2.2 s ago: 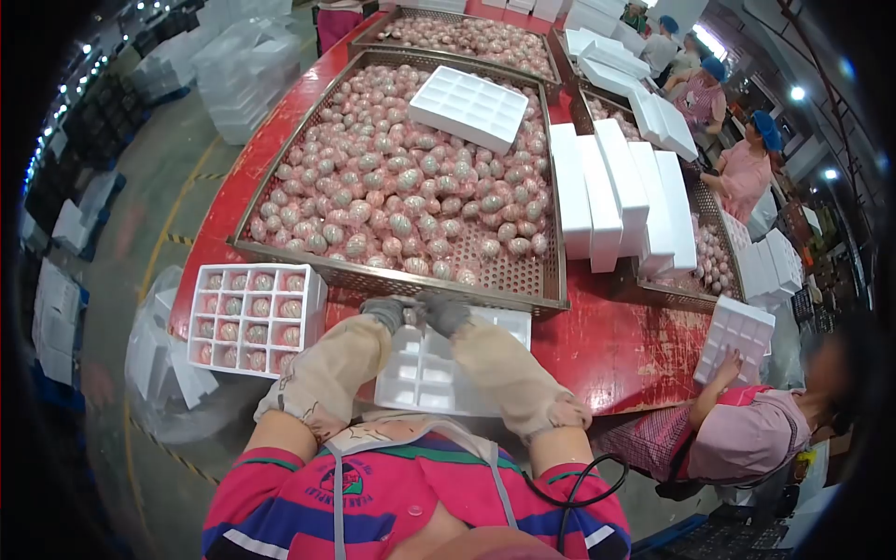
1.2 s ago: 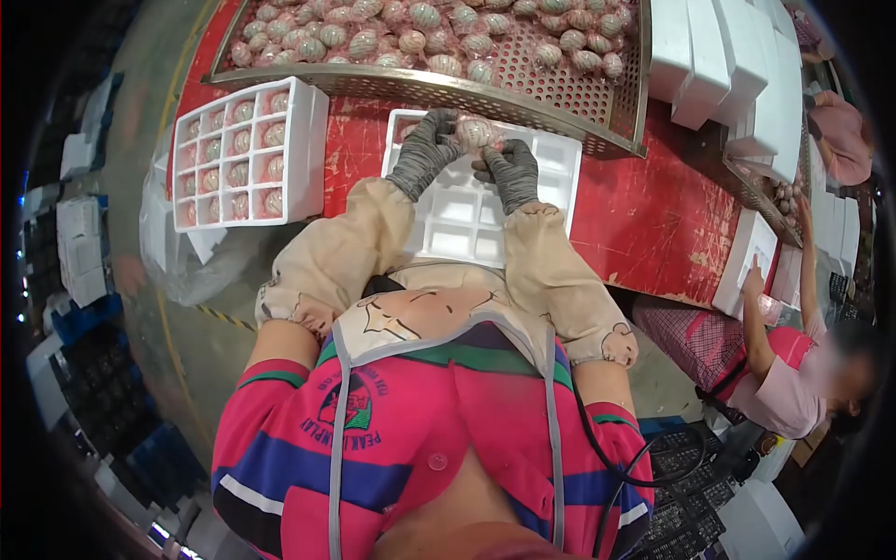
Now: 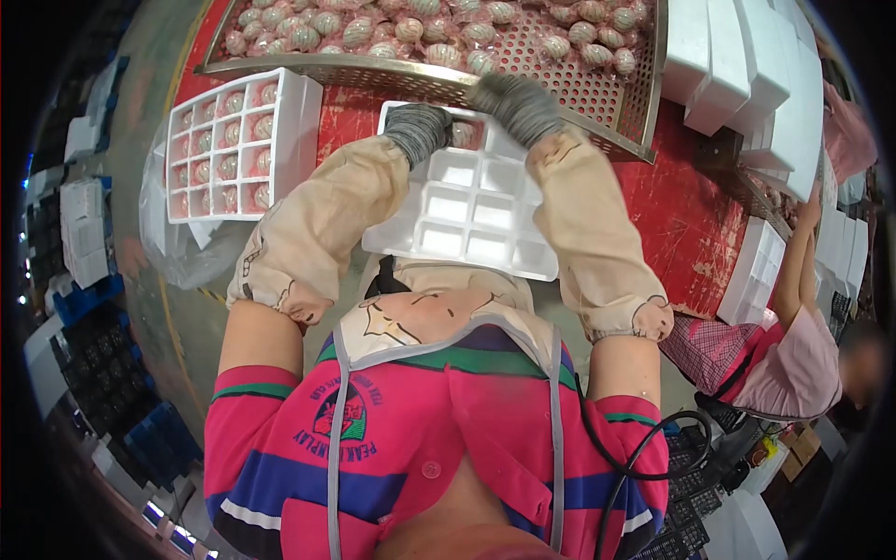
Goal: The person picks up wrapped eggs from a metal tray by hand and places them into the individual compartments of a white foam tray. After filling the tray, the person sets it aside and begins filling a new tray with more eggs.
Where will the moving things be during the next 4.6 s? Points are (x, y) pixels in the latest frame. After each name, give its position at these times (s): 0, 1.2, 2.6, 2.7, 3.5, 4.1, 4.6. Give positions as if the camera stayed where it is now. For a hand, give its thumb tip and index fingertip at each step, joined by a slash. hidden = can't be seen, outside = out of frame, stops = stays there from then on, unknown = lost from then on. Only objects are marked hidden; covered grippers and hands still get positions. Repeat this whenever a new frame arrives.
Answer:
egg in pink wrap: hidden (525, 34) (501, 136) (504, 136) hidden hidden hidden
left hand: (441, 142)/(439, 133) (457, 140)/(460, 130) (508, 31)/(514, 15) (515, 25)/(517, 11) (545, 153)/(554, 143) (550, 156)/(550, 143) (555, 143)/(561, 129)
right hand: (476, 96)/(488, 90) (522, 40)/(525, 29) (509, 143)/(513, 128) (501, 152)/(505, 138) (583, 185)/(600, 173) (563, 160)/(578, 155) (557, 158)/(567, 145)

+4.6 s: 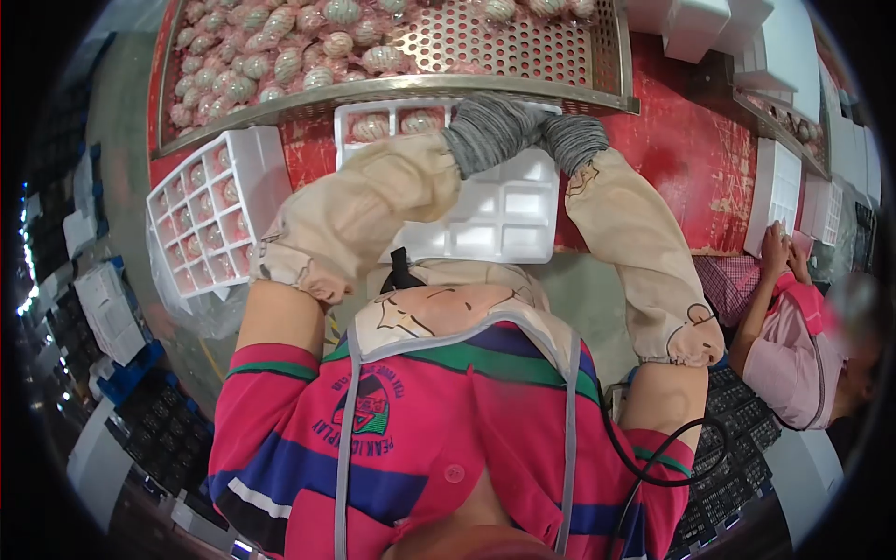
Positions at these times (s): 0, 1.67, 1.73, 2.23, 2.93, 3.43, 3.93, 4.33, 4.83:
left hand: (521, 121)/(524, 103) (511, 176)/(502, 164) (513, 174)/(504, 164) (508, 14)/(509, 2) outside (452, 49)/(446, 17) (462, 59)/(457, 29) (476, 71)/(476, 53) (465, 113)/(468, 106)
right hand: (532, 131)/(541, 113) (538, 177)/(551, 164) (534, 175)/(547, 162) (544, 196)/(554, 170) (546, 194)/(550, 175) (539, 163)/(540, 151) (545, 198)/(544, 180) (536, 177)/(532, 157) (522, 170)/(522, 157)

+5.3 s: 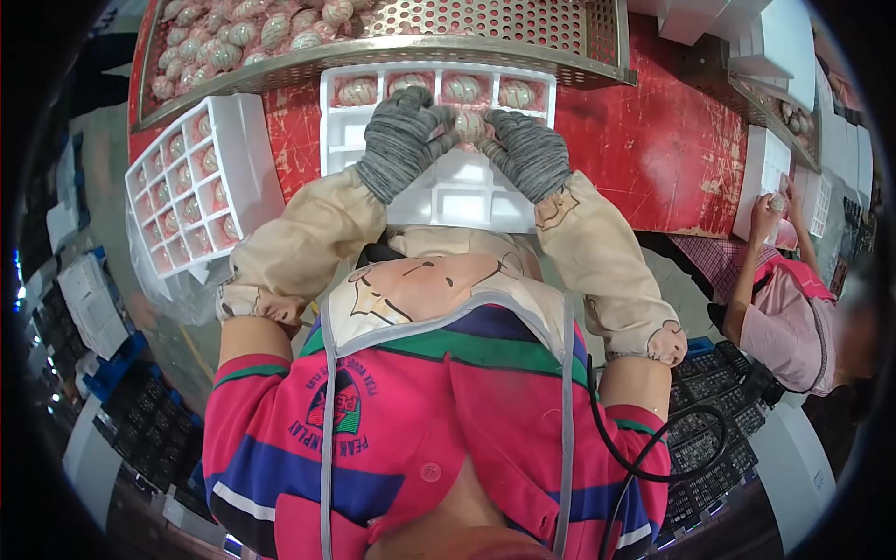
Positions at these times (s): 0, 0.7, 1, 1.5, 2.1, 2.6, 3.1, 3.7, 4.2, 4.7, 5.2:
egg in pink wrap: hidden hidden hidden (401, 72) (408, 126) stops
egg in pink wrap: hidden hidden hidden hidden hidden hidden hidden outside (351, 125) (348, 128) (346, 130)
left hand: (450, 135)/(447, 112) (450, 127)/(441, 119) outside (375, 70)/(378, 66) (391, 145)/(392, 117) (392, 134)/(384, 125) outside outside (338, 114)/(338, 101) (340, 143)/(334, 125) (336, 65)/(334, 58)
right hand: (481, 141)/(492, 122) (481, 132)/(489, 123) (469, 133)/(487, 122) (489, 138)/(491, 121) (417, 132)/(423, 122) (423, 129)/(423, 118) (425, 152)/(435, 127) (454, 173)/(460, 151) (365, 140)/(360, 109) (356, 135)/(361, 119) (363, 127)/(363, 124)

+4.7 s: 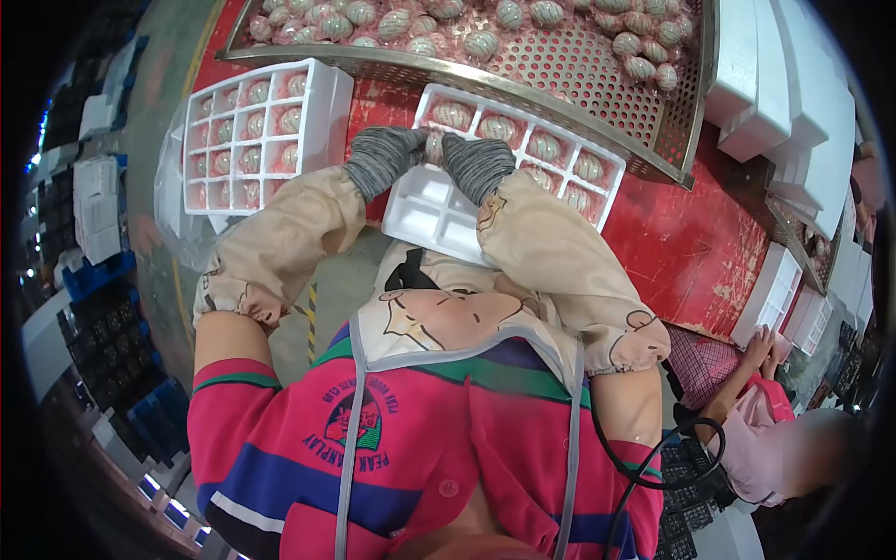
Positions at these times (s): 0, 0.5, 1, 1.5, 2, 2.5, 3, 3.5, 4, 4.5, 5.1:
egg in pink wrap: hidden hidden hidden (589, 255) (578, 241) (569, 233) (578, 238) stops
egg in pink wrap: hidden hidden hidden hidden hidden hidden hidden (540, 237) (531, 224) (537, 216) (541, 222)
left hand: (425, 157)/(424, 138) (456, 87)/(454, 79) (559, 56)/(561, 38) (556, 256)/(576, 227) (562, 240)/(555, 229) (571, 82)/(588, 67) (573, 36)/(580, 20) (521, 228)/(526, 200) (504, 215)/(501, 207) (586, 34)/(585, 25) (566, 158)/(589, 141)
right hand: (442, 156)/(448, 142) (452, 151)/(451, 147) (572, 267)/(576, 250) (591, 273)/(609, 250) (575, 252)/(589, 245) (573, 247)/(586, 237) (580, 246)/(588, 235) (542, 250)/(555, 230) (540, 227)/(545, 213) (534, 227)/(542, 213) (540, 233)/(544, 219)

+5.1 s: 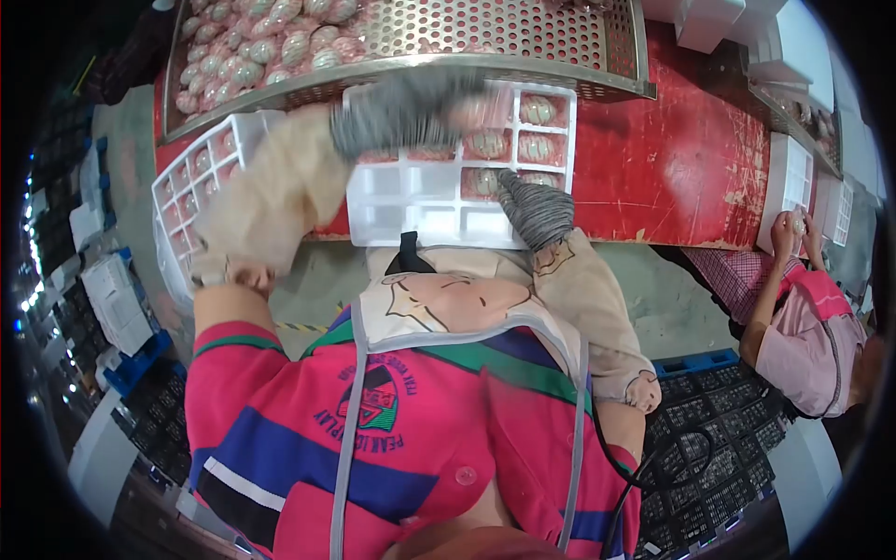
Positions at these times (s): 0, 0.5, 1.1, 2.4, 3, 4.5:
egg in pink wrap: (480, 106) (428, 190) (428, 184) hidden hidden (453, 184)
left hand: (479, 112)/(501, 84) (410, 205)/(408, 174) (418, 189)/(409, 173) (388, 213)/(381, 182) (391, 206)/(384, 176) (369, 50)/(365, 37)
right hand: (502, 195)/(505, 179) (440, 207)/(451, 182) (448, 186)/(453, 176) (430, 205)/(440, 184) (409, 204)/(417, 185) (610, 260)/(611, 250)

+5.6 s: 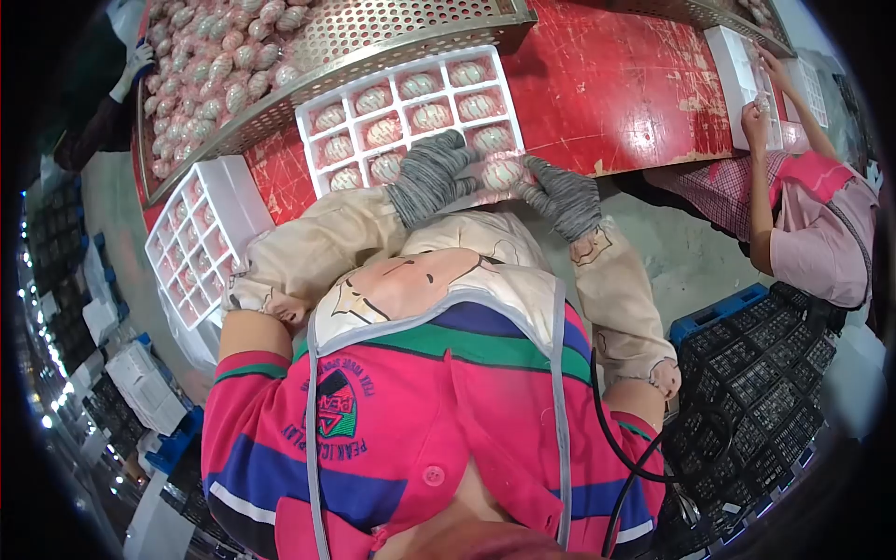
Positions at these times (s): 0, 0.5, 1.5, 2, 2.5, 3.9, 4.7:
left hand: (479, 185)/(479, 150) (492, 185)/(488, 182) (298, 64)/(291, 50) (294, 39)/(286, 25) (432, 196)/(424, 168) (256, 69)/(248, 68) (248, 40)/(246, 40)
right hand: (519, 188)/(528, 160) (518, 182)/(527, 168) (503, 184)/(516, 165) (525, 174)/(527, 163) (458, 203)/(463, 175) (458, 192)/(471, 178) (459, 181)/(463, 175)

